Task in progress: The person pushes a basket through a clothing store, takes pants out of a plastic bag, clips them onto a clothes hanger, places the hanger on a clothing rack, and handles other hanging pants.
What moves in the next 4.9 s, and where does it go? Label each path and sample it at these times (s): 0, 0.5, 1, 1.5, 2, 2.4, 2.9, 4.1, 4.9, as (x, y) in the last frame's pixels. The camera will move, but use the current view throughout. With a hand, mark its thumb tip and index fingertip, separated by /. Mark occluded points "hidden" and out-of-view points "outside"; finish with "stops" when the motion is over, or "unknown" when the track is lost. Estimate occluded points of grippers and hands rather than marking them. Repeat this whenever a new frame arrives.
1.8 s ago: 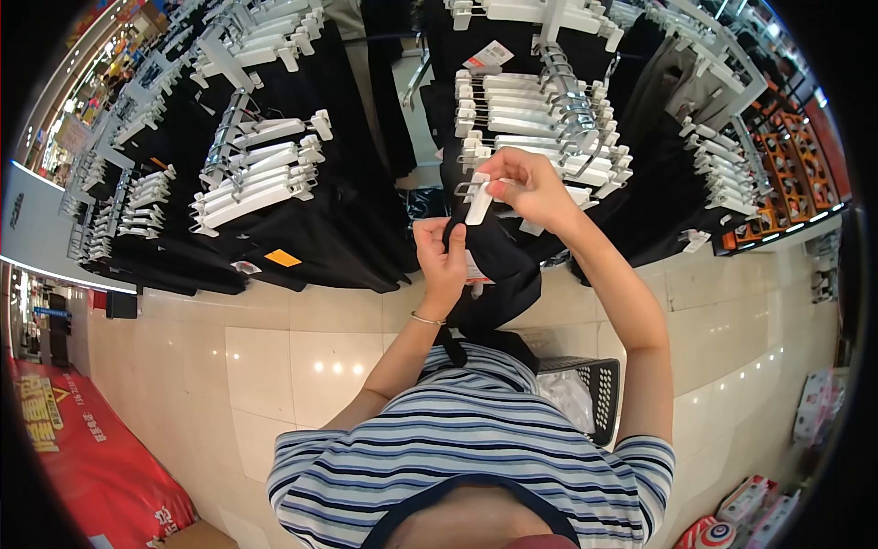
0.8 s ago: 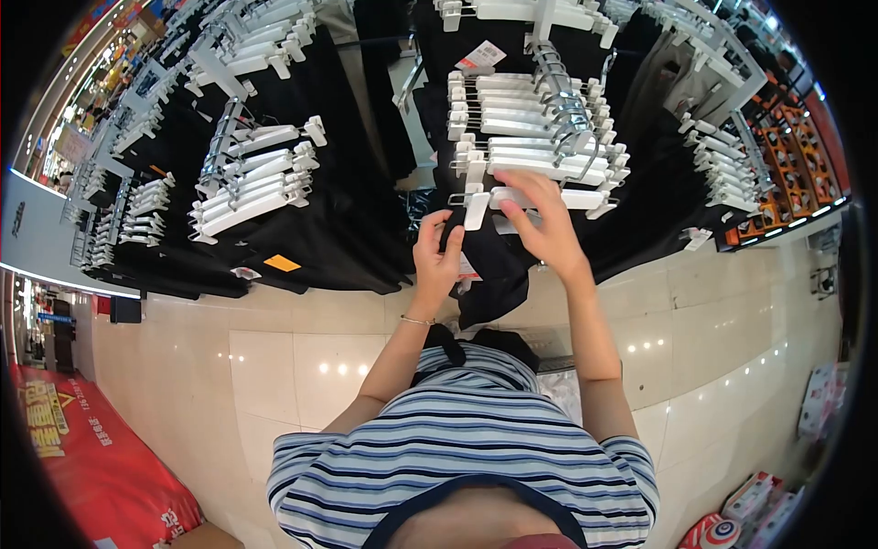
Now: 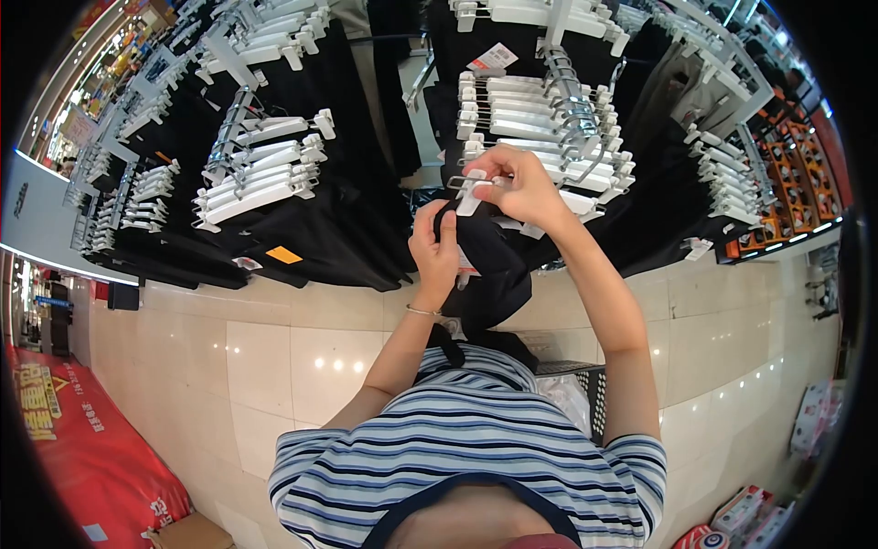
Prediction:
dark navy pants: (491, 269) (482, 270) (491, 266) (491, 261) (493, 266) (495, 268) (508, 260) (560, 264) (558, 250)
white clip hanger: (540, 196) (539, 192) (542, 195) (561, 193) stops
left hand: (452, 212)/(445, 204) (448, 210)/(445, 204) (449, 199)/(444, 192) (452, 203)/(448, 195) (457, 208)/(451, 198) (459, 211)/(452, 202) (456, 211)/(449, 204) (484, 208)/(474, 205) (608, 285)/(589, 281)
right hand: (480, 195)/(473, 175) (477, 184)/(472, 166) (479, 184)/(472, 167) (565, 257)/(563, 251) (522, 260)/(500, 267) (521, 252)/(502, 256) (550, 282)/(550, 271) (625, 282)/(632, 278) (595, 303)/(602, 295)

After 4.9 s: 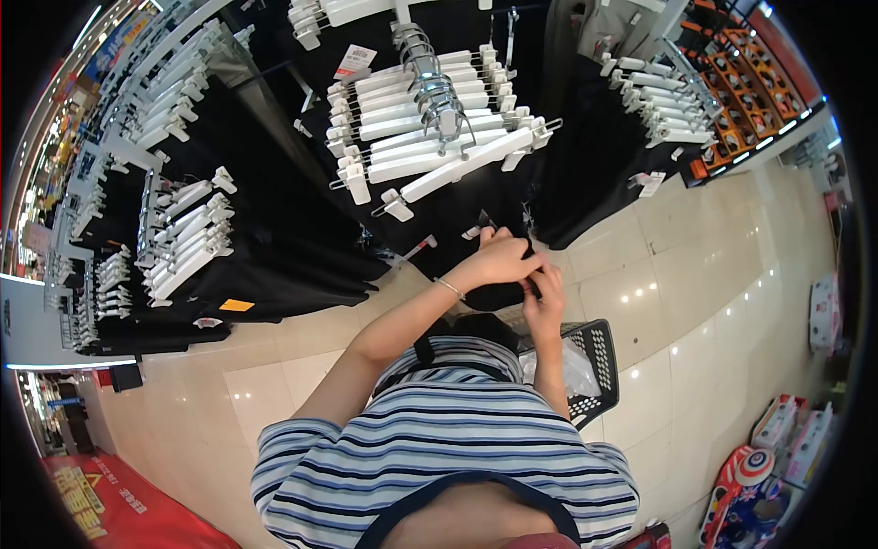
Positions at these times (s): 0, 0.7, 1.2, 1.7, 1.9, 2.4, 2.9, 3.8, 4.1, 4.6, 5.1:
dark navy pants: (469, 236) (492, 264) (493, 259) (502, 234) (505, 227) (521, 222) (510, 228) (507, 243) (508, 252) (504, 251) (516, 235)
white clip hanger: (466, 163) (466, 163) (466, 163) (451, 165) (454, 169) (464, 167) (459, 176) (462, 180) (460, 183) (462, 181) (467, 181)
left hand: (535, 257)/(516, 257) (527, 231)/(527, 211) (489, 239)/(491, 228) (533, 164)/(529, 131) (544, 135)/(528, 108) (559, 144)/(542, 130) (559, 166)/(543, 152) (559, 179)/(544, 169) (567, 192)/(546, 185) (585, 159)/(554, 166) (585, 157)/(564, 159)
right hand: (524, 282)/(527, 271) (531, 255)/(534, 247) (556, 233)/(558, 231) (562, 208)/(560, 211) (573, 192)/(571, 196) (572, 182)/(575, 180) (557, 224)/(562, 199) (561, 203)/(566, 198) (559, 212)/(563, 203) (558, 210)/(564, 205) (558, 204)/(559, 194)

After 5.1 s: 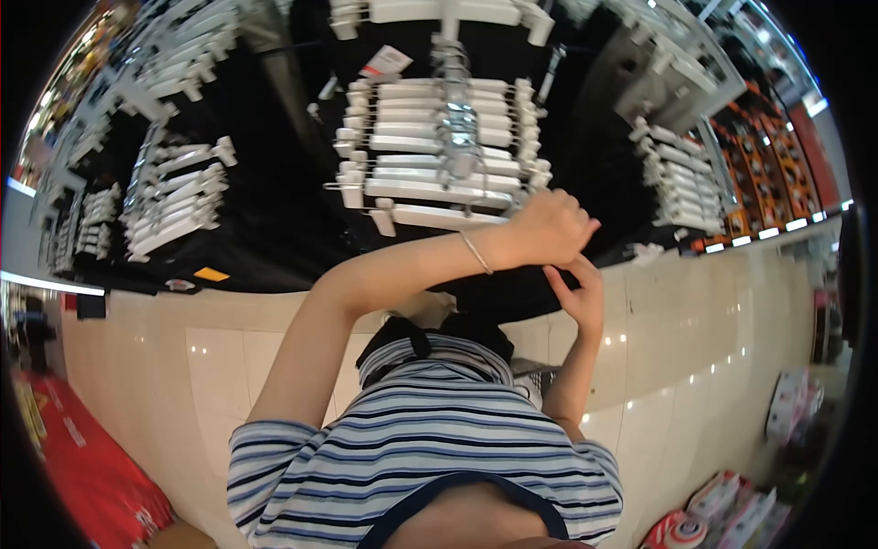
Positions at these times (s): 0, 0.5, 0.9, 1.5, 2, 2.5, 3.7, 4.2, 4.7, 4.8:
dark navy pants: (501, 288) (505, 287) (469, 252) (509, 302) (512, 282) (506, 272) (485, 288) (477, 291) (436, 251) (425, 254)
white clip hanger: (466, 221) (471, 219) (483, 201) (483, 201) (465, 203) (468, 214) (463, 218) (463, 218) (455, 217) (454, 212)
left hand: (592, 232)/(570, 227) (580, 225)/(565, 222) (544, 283)/(547, 256) (531, 288)/(531, 275) (558, 218)/(554, 198) (571, 230)/(561, 205) (563, 248)/(551, 235) (557, 253)/(548, 238) (540, 243)/(546, 220) (476, 241)/(485, 228)
right hand: (551, 268)/(554, 259) (546, 271)/(552, 264) (555, 274)/(560, 267) (571, 248)/(567, 245) (549, 270)/(563, 263) (565, 256)/(576, 246) (553, 266)/(560, 259) (556, 259)/(562, 251) (555, 250)/(560, 244) (556, 250)/(560, 243)

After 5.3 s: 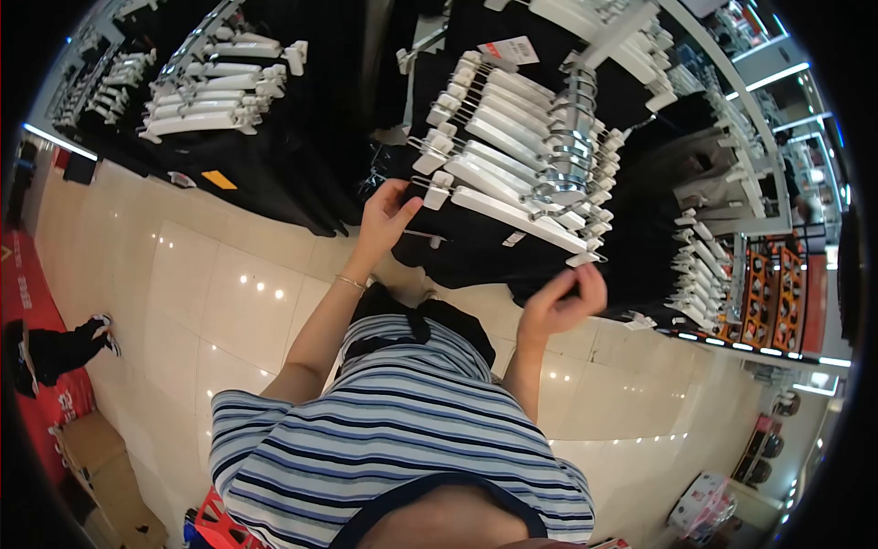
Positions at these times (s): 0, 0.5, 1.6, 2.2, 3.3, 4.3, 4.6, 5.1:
dark navy pants: (473, 254) (450, 252) (442, 256) (482, 258) (473, 271) (442, 267) stops
white clip hanger: (513, 218) (512, 225) (503, 223) (525, 235) (525, 235) (501, 230) stops
left hand: (420, 200)/(415, 187) (410, 213)/(408, 205) (396, 203)/(397, 196) (411, 188)/(414, 182) (409, 182)/(414, 181) (384, 194)/(385, 184) (381, 198)/(382, 190) (376, 199)/(379, 192)
right hand: (564, 269)/(577, 263) (427, 203)/(437, 176) (419, 200)/(430, 180) (591, 280)/(595, 273) (578, 317)/(576, 309) (421, 203)/(434, 175) stops

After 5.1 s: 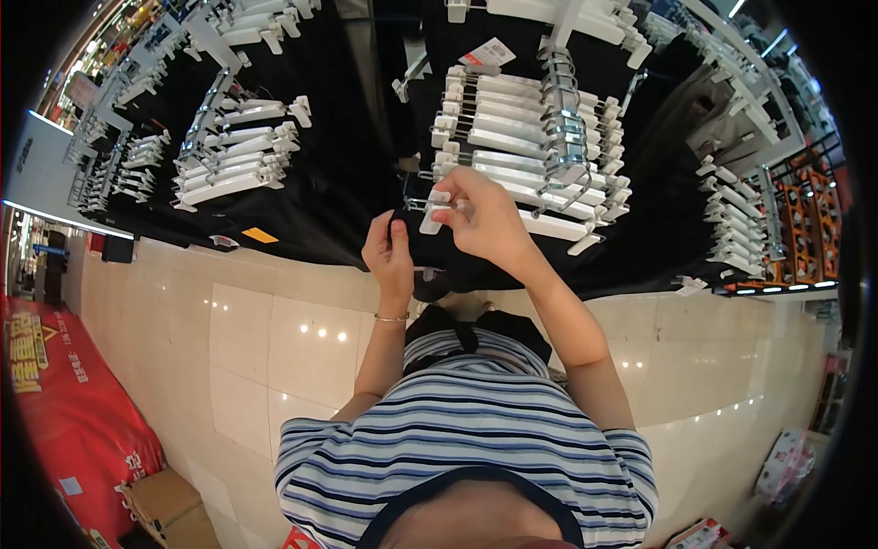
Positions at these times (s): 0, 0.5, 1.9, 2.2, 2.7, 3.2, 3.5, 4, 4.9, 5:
dark navy pants: (480, 272) (525, 262) (526, 249) stops
white clip hanger: (519, 221) (534, 222) (534, 213) stops
gray shopping basket with orange handle: (576, 374) (576, 374) (576, 374) (553, 422) (560, 427) (627, 413) (649, 398) (659, 384) (669, 369) (669, 369)
black pants: (661, 264) (661, 264) (661, 264) (661, 264) (661, 264) (661, 264) (661, 264) (680, 270) (703, 280) (702, 279)
left hand: (401, 220)/(402, 213) (427, 233)/(421, 226) (441, 218)/(435, 207) (441, 227)/(427, 226) (444, 231)/(431, 218) (522, 304)/(520, 310) (646, 310)/(646, 302) (666, 276)/(658, 257) (657, 289)/(657, 280) (662, 290)/(662, 278)
right hand: (441, 214)/(448, 191) (448, 220)/(457, 201) (600, 286)/(619, 270) (494, 445)/(491, 448) (508, 445)/(495, 455) (596, 413)/(585, 422) (618, 399)/(608, 408) (631, 393)/(622, 402) (700, 291)/(710, 278) (696, 295)/(704, 284)

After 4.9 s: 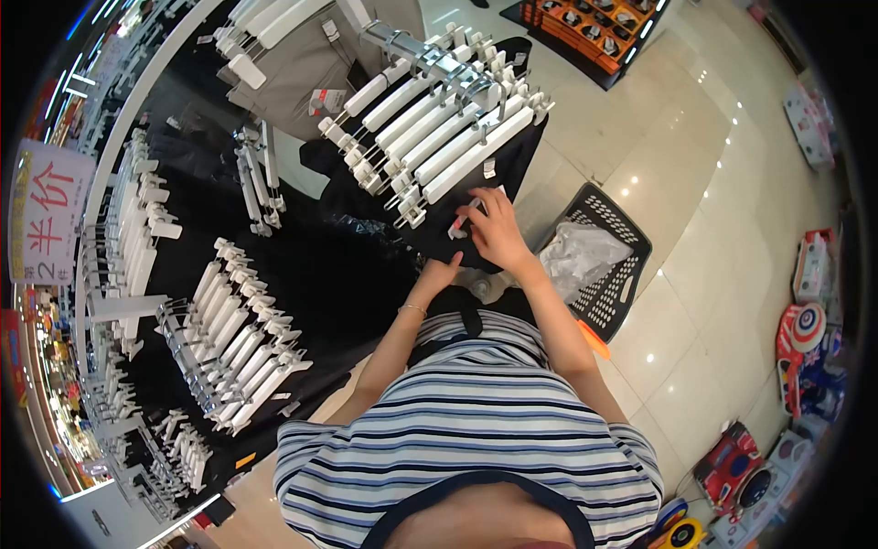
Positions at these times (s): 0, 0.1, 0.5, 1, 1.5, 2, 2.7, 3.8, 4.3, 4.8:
dark navy pants: (318, 368) (318, 368) (318, 368) (318, 368) (318, 368) (313, 370) (335, 362) (341, 399) (344, 404) (337, 401)
black pants: (469, 213) (468, 213) (475, 214) (465, 219) (437, 243) (449, 224) (403, 306) stops
left hand: (460, 252)/(455, 240) (464, 249)/(457, 234) (470, 249)/(464, 237) (489, 254)/(482, 260) (442, 308)/(446, 303) (304, 387)/(282, 410) (318, 380)/(319, 391) (334, 452)/(331, 437) (334, 461)/(328, 436) (355, 429)/(349, 418)
right hand: (478, 229)/(466, 209) (481, 234)/(473, 218) (492, 245)/(492, 233) (489, 277)/(486, 247) (481, 260)/(484, 251) (448, 261)/(452, 259) (342, 362)/(340, 355) (335, 374)/(336, 387) (334, 381)/(332, 396) (341, 404)/(335, 397)

